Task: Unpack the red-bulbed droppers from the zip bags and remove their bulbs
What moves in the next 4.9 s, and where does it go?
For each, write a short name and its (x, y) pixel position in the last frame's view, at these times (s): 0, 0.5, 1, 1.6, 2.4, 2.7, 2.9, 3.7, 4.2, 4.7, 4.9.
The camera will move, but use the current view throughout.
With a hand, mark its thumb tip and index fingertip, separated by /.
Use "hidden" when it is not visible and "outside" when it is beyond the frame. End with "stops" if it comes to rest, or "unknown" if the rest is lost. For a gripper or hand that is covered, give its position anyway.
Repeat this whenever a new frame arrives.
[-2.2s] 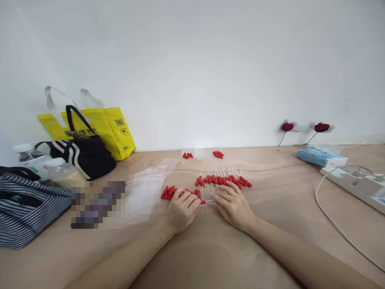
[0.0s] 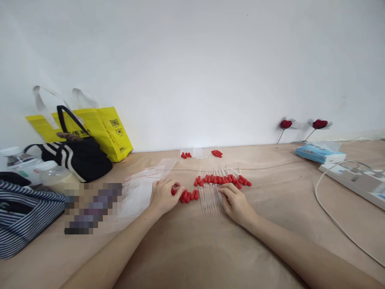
red dropper bulb: (196, 182) (196, 182) (196, 182) (206, 206) (207, 210) (206, 210) (206, 209) (176, 175) hidden hidden hidden
clear dropper tube: hidden hidden hidden (211, 206) (212, 210) (211, 209) (211, 209) (223, 186) (224, 189) hidden hidden
red dropper bulb: hidden hidden hidden (199, 179) (199, 179) (199, 179) (199, 179) (199, 179) (199, 179) (200, 187) (201, 190)
left hand: (182, 188)/(180, 190) (194, 178)/(191, 182) unknown
right hand: (225, 194)/(217, 193) (218, 200)/(212, 197) (219, 198)/(216, 195) (216, 205)/(209, 198) (216, 209)/(210, 208) (216, 209)/(211, 208) (216, 209)/(211, 208) (229, 195)/(219, 182) (230, 194)/(221, 192) (221, 198)/(216, 196) (220, 198)/(215, 197)

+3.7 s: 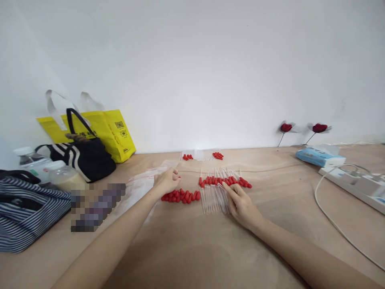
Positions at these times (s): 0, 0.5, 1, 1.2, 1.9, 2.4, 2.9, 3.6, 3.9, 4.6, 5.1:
red dropper bulb: (200, 181) (200, 181) (201, 188) (202, 191) (204, 203) (205, 209) (204, 212) (181, 182) (183, 178) hidden hidden
clear dropper tube: hidden hidden hidden hidden (210, 203) (210, 209) (209, 212) (222, 188) (225, 189) hidden hidden
red dropper bulb: (202, 185) (202, 185) (202, 185) (202, 185) (202, 185) (202, 185) (202, 185) (202, 185) (202, 185) (201, 193) (199, 199)
left hand: (179, 179)/(178, 176) (195, 180)/(190, 184) (203, 179)/(199, 179) (199, 178)/(197, 175) (198, 206)/(201, 210) (205, 207)/(209, 204) (203, 211)/(207, 212) (182, 183)/(185, 182) (185, 183)/(184, 181) (204, 182)/(199, 186) (197, 201)/(195, 203)
right hand: (230, 197)/(220, 184) (230, 195)/(222, 193) (222, 199)/(216, 198) (221, 199)/(216, 198) (215, 207)/(209, 196) (217, 207)/(209, 204) (215, 213)/(210, 211) (228, 197)/(218, 185) (229, 194)/(219, 187) (219, 201)/(216, 201) (221, 201)/(218, 189)

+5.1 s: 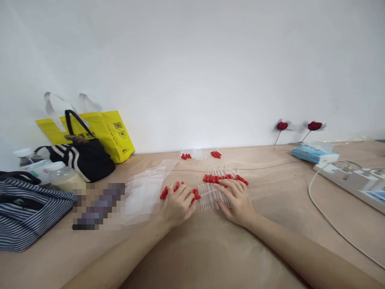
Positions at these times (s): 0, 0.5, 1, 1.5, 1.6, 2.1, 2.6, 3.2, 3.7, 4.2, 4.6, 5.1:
red dropper bulb: (197, 197) (203, 204) (205, 204) (206, 208) (206, 209) (206, 210) (186, 183) hidden hidden hidden hidden hidden
clear dropper tube: (206, 193) (209, 204) (209, 204) (210, 208) (211, 209) (211, 209) (224, 186) hidden hidden hidden hidden hidden
red dropper bulb: hidden hidden hidden hidden hidden hidden (205, 180) hidden hidden (201, 205) (204, 207) (206, 207)
left hand: (195, 199)/(194, 201) (203, 205)/(206, 199) (202, 204)/(207, 204) (200, 208)/(206, 209) (201, 209)/(206, 210) (200, 209)/(206, 210) (189, 183)/(190, 181) (205, 177)/(199, 184) unknown
right hand: (218, 198)/(215, 187) (218, 203)/(208, 201) (217, 204)/(208, 203) (216, 207)/(211, 208) (216, 208)/(211, 208) (218, 209)/(213, 210) (231, 194)/(222, 183) (224, 195)/(217, 194) (225, 193)/(220, 191) (217, 205)/(210, 197) (217, 206)/(209, 204) (215, 208)/(209, 207)

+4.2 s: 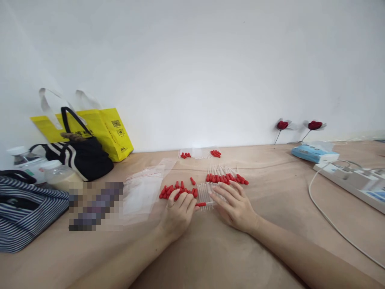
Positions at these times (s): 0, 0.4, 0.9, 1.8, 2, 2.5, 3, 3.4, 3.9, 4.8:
red dropper bulb: (201, 205) (204, 206) (206, 206) (184, 183) (184, 180) hidden hidden hidden hidden hidden
clear dropper tube: (211, 204) (210, 206) (210, 206) (225, 186) (230, 188) hidden hidden hidden hidden hidden
red dropper bulb: hidden hidden hidden hidden hidden hidden hidden (227, 181) (219, 187) (203, 209)
clear dropper tube: hidden hidden hidden hidden hidden hidden hidden hidden (222, 194) (208, 208)
left hand: (198, 204)/(194, 204) (204, 207)/(205, 201) (205, 207)/(207, 206) (186, 184)/(188, 184) (189, 180)/(185, 179) (192, 181)/(190, 184) (199, 209)/(198, 214) (199, 210)/(198, 214) (214, 190)/(216, 195) (203, 209)/(206, 205)
right hand: (217, 204)/(210, 196) (217, 205)/(209, 204) (215, 207)/(209, 206) (232, 193)/(225, 186) (237, 194)/(229, 189) (236, 196)/(227, 195) (230, 190)/(226, 190) (223, 181)/(223, 180) (222, 191)/(220, 189) (215, 208)/(206, 204)

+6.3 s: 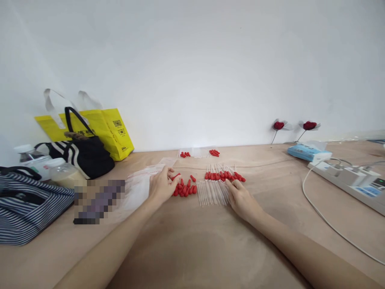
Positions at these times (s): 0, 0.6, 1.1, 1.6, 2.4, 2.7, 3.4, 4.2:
red dropper bulb: hidden hidden (238, 176) (238, 175) (200, 199) (202, 202) (201, 205) (176, 177)
clear dropper tube: hidden hidden hidden hidden (207, 197) (208, 202) (207, 204) (230, 181)
left hand: (179, 177)/(176, 174) (193, 175)/(183, 180) (199, 208)/(189, 215) (199, 206)/(191, 213) (201, 199)/(204, 198) (202, 202)/(205, 198) (197, 204)/(202, 207) (178, 178)/(175, 176)
right hand: (232, 191)/(223, 181) (237, 193)/(229, 189) (230, 186)/(226, 186) (237, 175)/(237, 177) (212, 203)/(209, 193) (212, 201)/(206, 198) (214, 205)/(209, 205) (236, 187)/(229, 180)

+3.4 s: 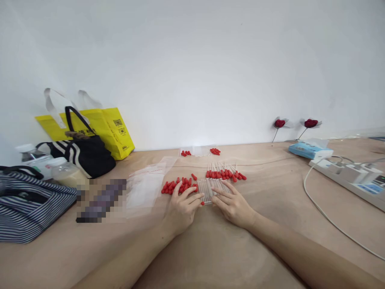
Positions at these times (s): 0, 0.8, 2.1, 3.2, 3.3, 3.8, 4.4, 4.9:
red dropper bulb: (202, 203) (177, 176) hidden hidden hidden hidden hidden hidden
clear dropper tube: (208, 202) (231, 179) hidden hidden hidden hidden hidden hidden
red dropper bulb: hidden hidden (237, 176) (200, 199) (203, 201) (204, 205) (204, 208) (186, 186)
clear dropper tube: hidden hidden hidden (207, 199) (207, 201) (209, 204) (209, 207) (233, 183)
left hand: (198, 203)/(204, 205) (180, 177)/(176, 175) (199, 205)/(195, 209) (202, 199)/(201, 201) (204, 201)/(203, 202) (204, 205)/(206, 206) (203, 207)/(207, 210) (188, 187)/(190, 187)
right hand: (216, 203)/(211, 203) (238, 185)/(230, 178) (235, 180)/(239, 184) (212, 204)/(208, 196) (211, 204)/(205, 195) (214, 204)/(209, 204) (214, 207)/(209, 207) (236, 187)/(228, 181)

